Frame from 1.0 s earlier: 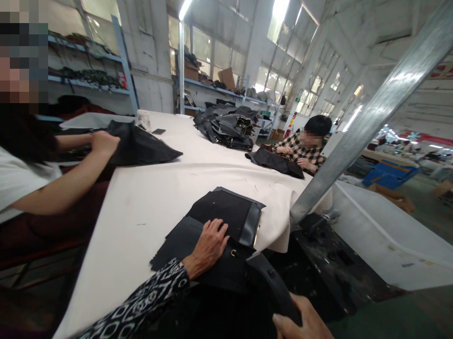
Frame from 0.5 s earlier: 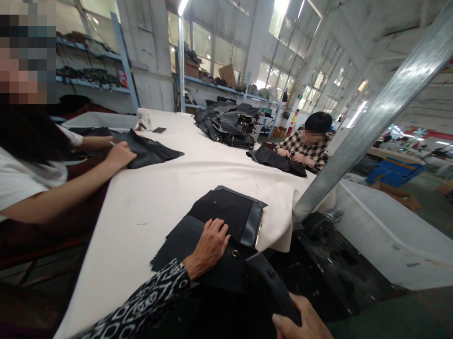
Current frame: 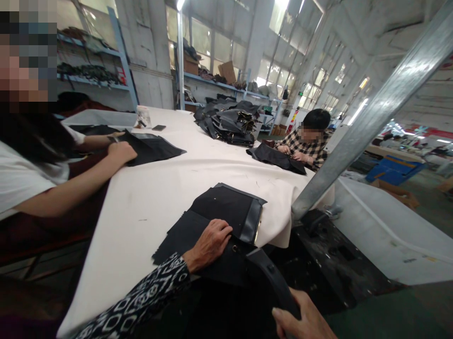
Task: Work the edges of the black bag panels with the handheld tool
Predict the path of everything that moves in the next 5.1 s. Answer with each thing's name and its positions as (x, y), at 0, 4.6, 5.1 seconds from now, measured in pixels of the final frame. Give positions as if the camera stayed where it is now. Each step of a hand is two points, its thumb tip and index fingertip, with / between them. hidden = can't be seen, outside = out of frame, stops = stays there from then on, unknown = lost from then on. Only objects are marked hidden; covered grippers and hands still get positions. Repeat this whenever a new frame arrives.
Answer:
black bag panels with gold hardware: (216, 228) (212, 213) (217, 218)
left hand: (229, 235)/(233, 232) (222, 156)/(218, 163) (244, 207)/(239, 197)

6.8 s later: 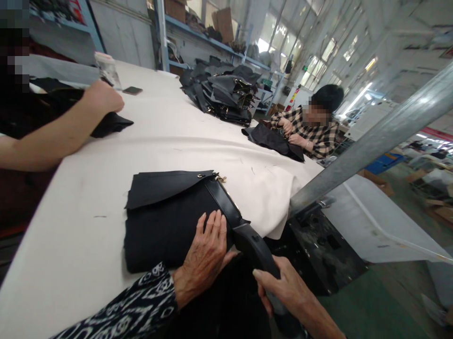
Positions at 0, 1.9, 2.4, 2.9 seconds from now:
black handheld trimming tool with hose: (261, 258) hidden (293, 251) (278, 285)
black bag panels with gold hardware: (178, 218) (176, 263) (189, 288) (191, 303)
left hand: (236, 248)/(225, 216) (183, 218)/(198, 220) (196, 249)/(203, 265) (202, 263)/(208, 272)

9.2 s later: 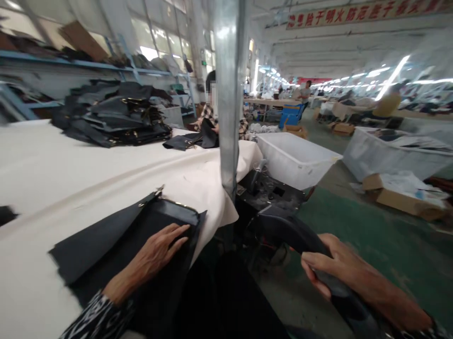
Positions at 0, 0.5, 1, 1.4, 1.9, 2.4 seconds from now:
black handheld trimming tool with hose: (301, 239) (205, 221) (213, 201) (203, 215) (198, 215) (152, 196)
left hand: (184, 240)/(189, 227) (152, 241)/(157, 229) (150, 242)/(155, 231) (151, 242)/(156, 231) (148, 242)/(153, 232) (133, 242)/(139, 226)
right hand: (298, 256)/(310, 278) (198, 234)/(210, 241) (206, 210)/(217, 221) (196, 222)/(210, 231) (192, 226)/(208, 239) (145, 208)/(162, 215)

